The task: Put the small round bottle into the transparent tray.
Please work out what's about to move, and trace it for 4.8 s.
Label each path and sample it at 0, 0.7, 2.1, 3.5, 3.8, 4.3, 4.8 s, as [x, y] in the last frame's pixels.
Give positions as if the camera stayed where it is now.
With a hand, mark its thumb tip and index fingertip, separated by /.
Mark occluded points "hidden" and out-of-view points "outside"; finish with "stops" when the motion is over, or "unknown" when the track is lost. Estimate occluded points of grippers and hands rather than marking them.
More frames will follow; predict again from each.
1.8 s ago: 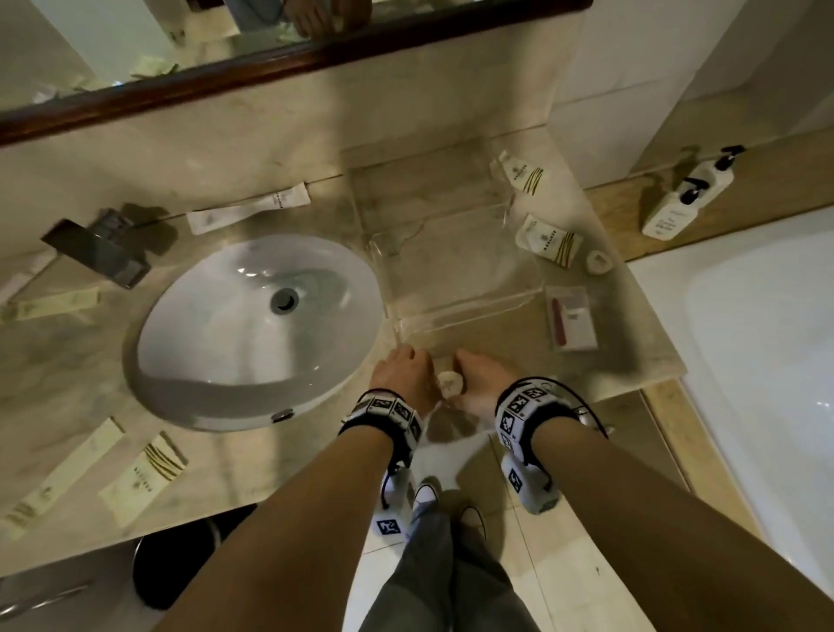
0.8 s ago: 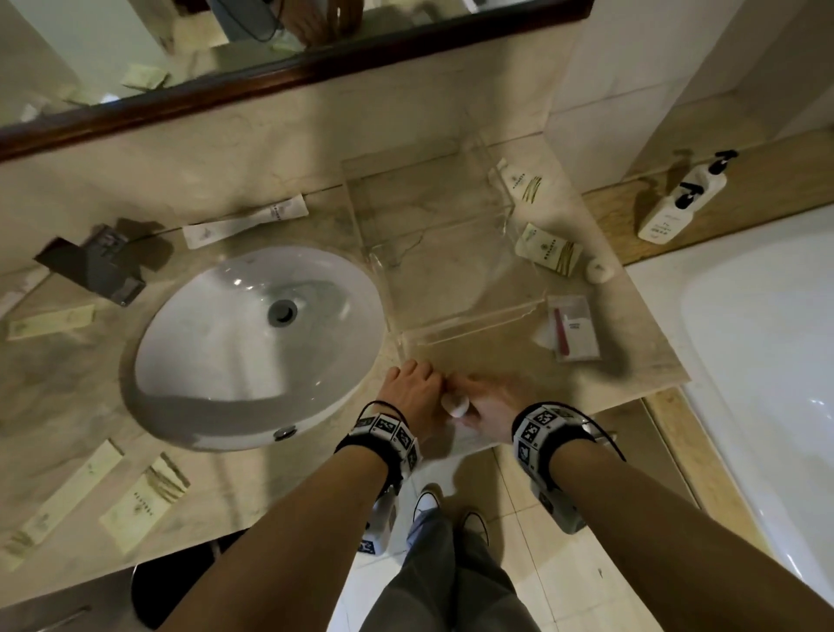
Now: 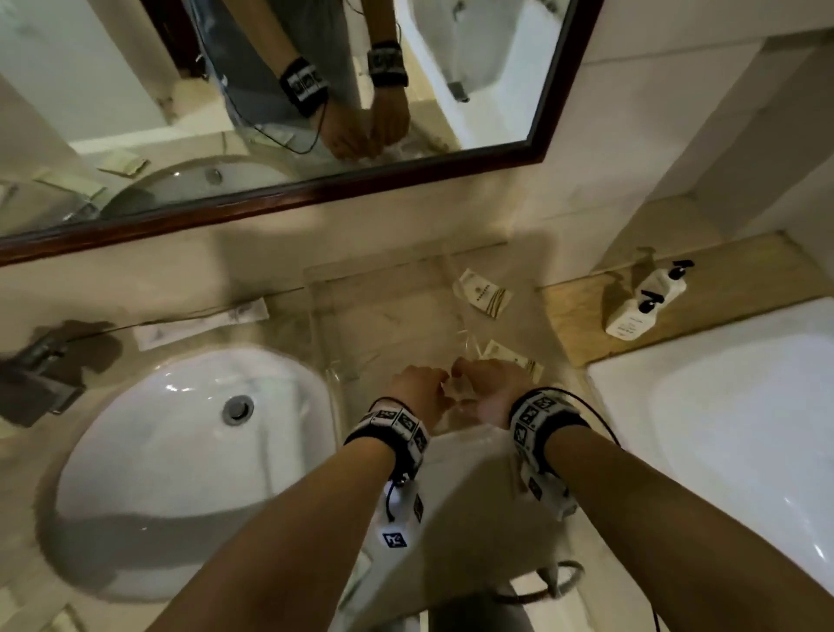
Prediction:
small round white bottle: [455, 387] [459, 345] [454, 353] stops
small round white bottle: hidden hidden [562, 384] [441, 379] [429, 377] [426, 356] [429, 357]
left hand: [451, 393]/[447, 381] [455, 354]/[447, 356] [564, 398]/[550, 375] [444, 388]/[442, 391] [438, 384]/[434, 393] [430, 365]/[432, 382] [442, 357]/[431, 384]
right hand: [460, 401]/[458, 379] [468, 356]/[462, 334] [567, 398]/[562, 371] [446, 385]/[451, 370] [441, 393]/[444, 378] [443, 371]/[443, 358] [451, 379]/[447, 360]

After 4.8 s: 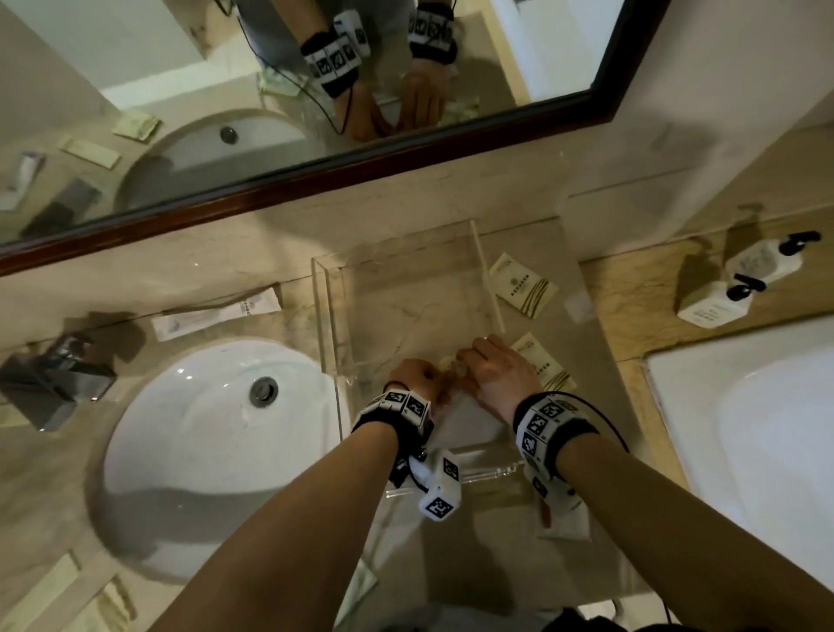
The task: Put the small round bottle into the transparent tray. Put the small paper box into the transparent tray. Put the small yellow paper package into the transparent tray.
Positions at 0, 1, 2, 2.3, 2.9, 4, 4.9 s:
small white box with red stripe: [564, 520] [564, 520] [561, 462] [566, 467] [483, 401] [492, 421] [492, 421]
small yellow striped paper packet: [542, 362] [542, 362] [542, 362] [542, 362] [542, 362] [542, 362] [559, 370]
left hand: [460, 371]/[448, 397] [487, 521]/[491, 528] [584, 492]/[538, 471] [583, 499]/[553, 475] [488, 418]/[480, 420] [507, 388]/[494, 388] [536, 350]/[531, 351]
right hand: [471, 393]/[467, 372] [588, 520]/[595, 506] [564, 467]/[572, 444] [581, 483]/[572, 461] [510, 418]/[518, 426] [529, 381]/[541, 382] [580, 376]/[577, 370]

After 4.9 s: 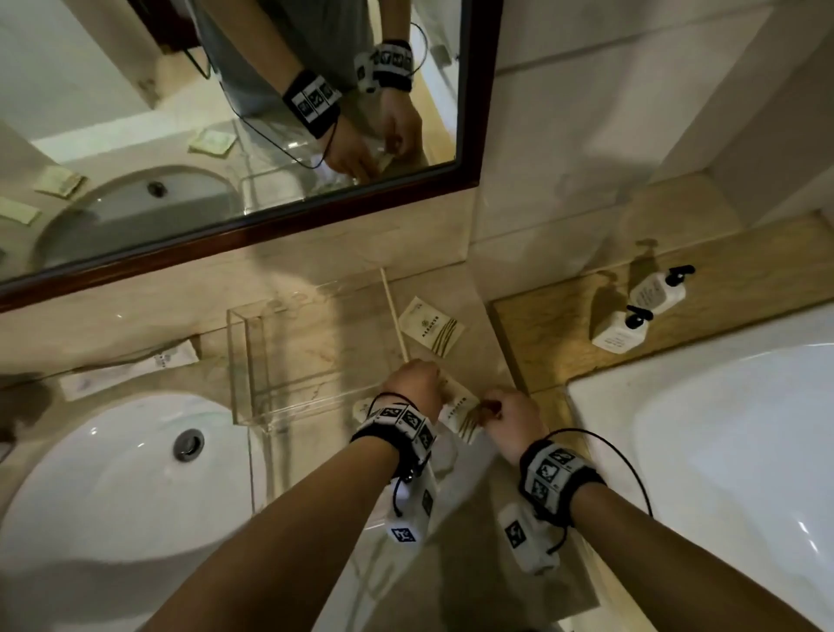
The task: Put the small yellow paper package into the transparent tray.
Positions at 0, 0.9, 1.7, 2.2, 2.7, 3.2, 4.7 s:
small yellow striped paper packet: [459, 408] [368, 424] [378, 417] [378, 417] [378, 417] [378, 417] [353, 422]
small yellow striped paper packet: [430, 326] [430, 326] [430, 326] [435, 327] [440, 323] [384, 362] [306, 441]
left hand: [440, 389]/[435, 391] [356, 415]/[348, 426] [388, 344]/[381, 346] [415, 331]/[413, 293] [426, 316]/[417, 300] [374, 360]/[356, 383] [319, 469]/[305, 439]
right hand: [482, 411]/[481, 406] [404, 400]/[403, 402] [447, 350]/[466, 342] [450, 338]/[465, 329] [465, 329]/[467, 325] [412, 369]/[415, 373] [372, 447]/[366, 420]

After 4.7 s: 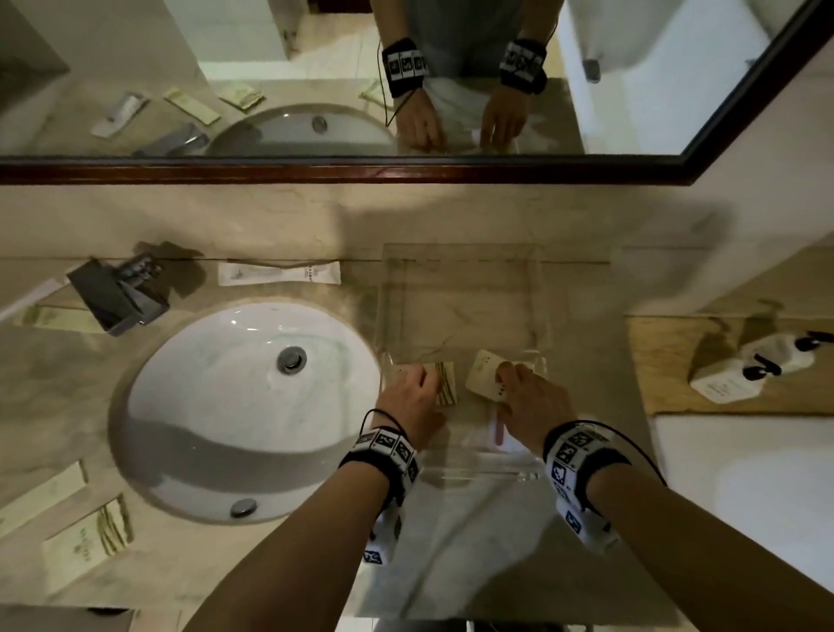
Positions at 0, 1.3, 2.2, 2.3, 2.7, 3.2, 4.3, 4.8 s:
small yellow striped paper packet: [491, 375] [507, 367] stops
small yellow striped paper packet: hidden [338, 574] [323, 529] [322, 534] [359, 500] [407, 414] [416, 378] [426, 375]
left hand: [444, 409]/[434, 379] [285, 503]/[277, 499] [325, 552]/[316, 545] [322, 555]/[316, 553] [346, 509]/[325, 520] [390, 442]/[388, 446] [410, 400]/[416, 406] [156, 511]/[165, 512]
right hand: [501, 404]/[500, 378] [395, 482]/[394, 493] [325, 551]/[340, 526] [330, 551]/[341, 538] [356, 498]/[366, 501] [423, 435]/[420, 439] [427, 375]/[439, 388] [222, 471]/[229, 487]

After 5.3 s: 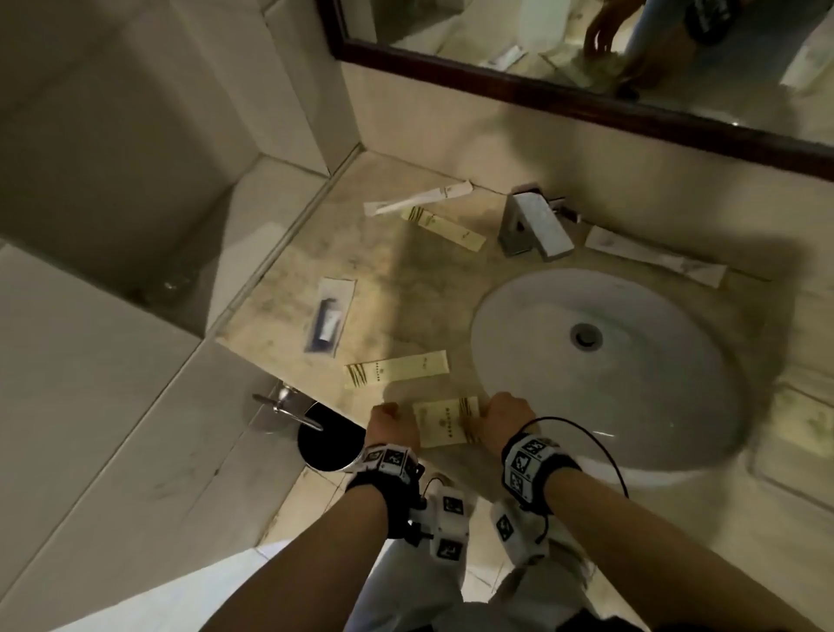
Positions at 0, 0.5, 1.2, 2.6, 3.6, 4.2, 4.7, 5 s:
small yellow striped paper packet: [446, 421] [475, 419] [829, 436] [809, 425] stops
long yellow paper packet: [397, 369] [397, 369] [397, 369] [397, 369] [422, 372] [710, 429] outside outside
left hand: [405, 410]/[393, 407] [464, 417]/[457, 412] [826, 443]/[828, 445] [460, 379]/[453, 367] [387, 377]/[383, 370] [654, 413]/[654, 404] [806, 448]/[790, 454] [789, 449]/[771, 445]
right hand: [466, 418]/[487, 426] [505, 415]/[509, 420] outside [541, 386]/[543, 403] [458, 365]/[461, 364] [780, 455]/[774, 461] outside outside

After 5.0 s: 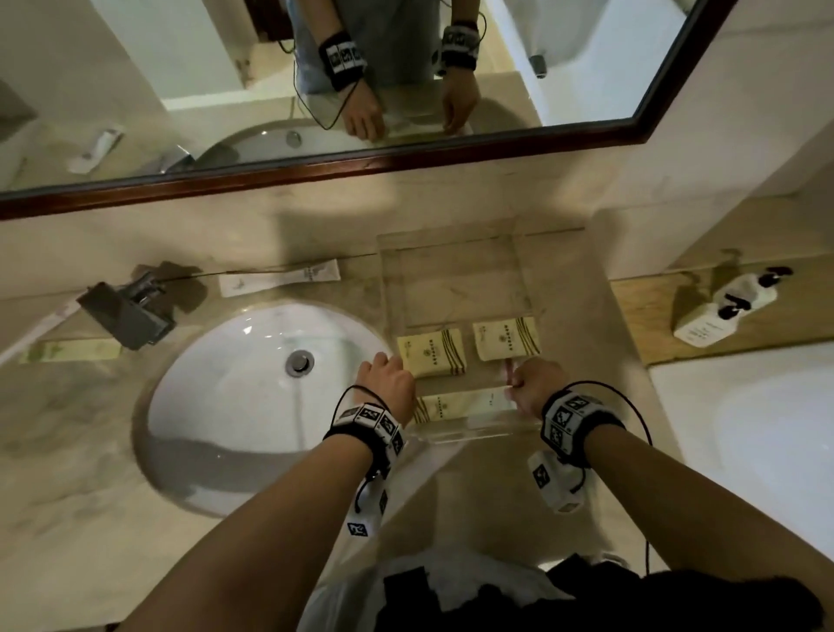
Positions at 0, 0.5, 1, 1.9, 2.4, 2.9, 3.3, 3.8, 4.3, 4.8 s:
long yellow paper packet: [69, 351] [69, 351] [69, 351] [69, 351] [70, 349] [67, 383] [141, 397] [349, 410] [468, 399] [465, 403]
left hand: [407, 389]/[405, 390] [414, 401]/[402, 383] [201, 418]/[188, 415] [27, 352]/[19, 352] [16, 357]/[25, 365] outside/[17, 386] [72, 409]/[89, 403] [281, 419]/[289, 418] [410, 401]/[407, 421] [416, 398]/[407, 401]
right hand: [504, 387]/[514, 390] [484, 384]/[495, 386] [246, 412]/[254, 422] [104, 350]/[95, 364] [112, 344]/[93, 351] [113, 386]/[95, 396] [190, 394]/[183, 395] [400, 415]/[403, 406] [519, 386]/[521, 395] [518, 392]/[525, 397]

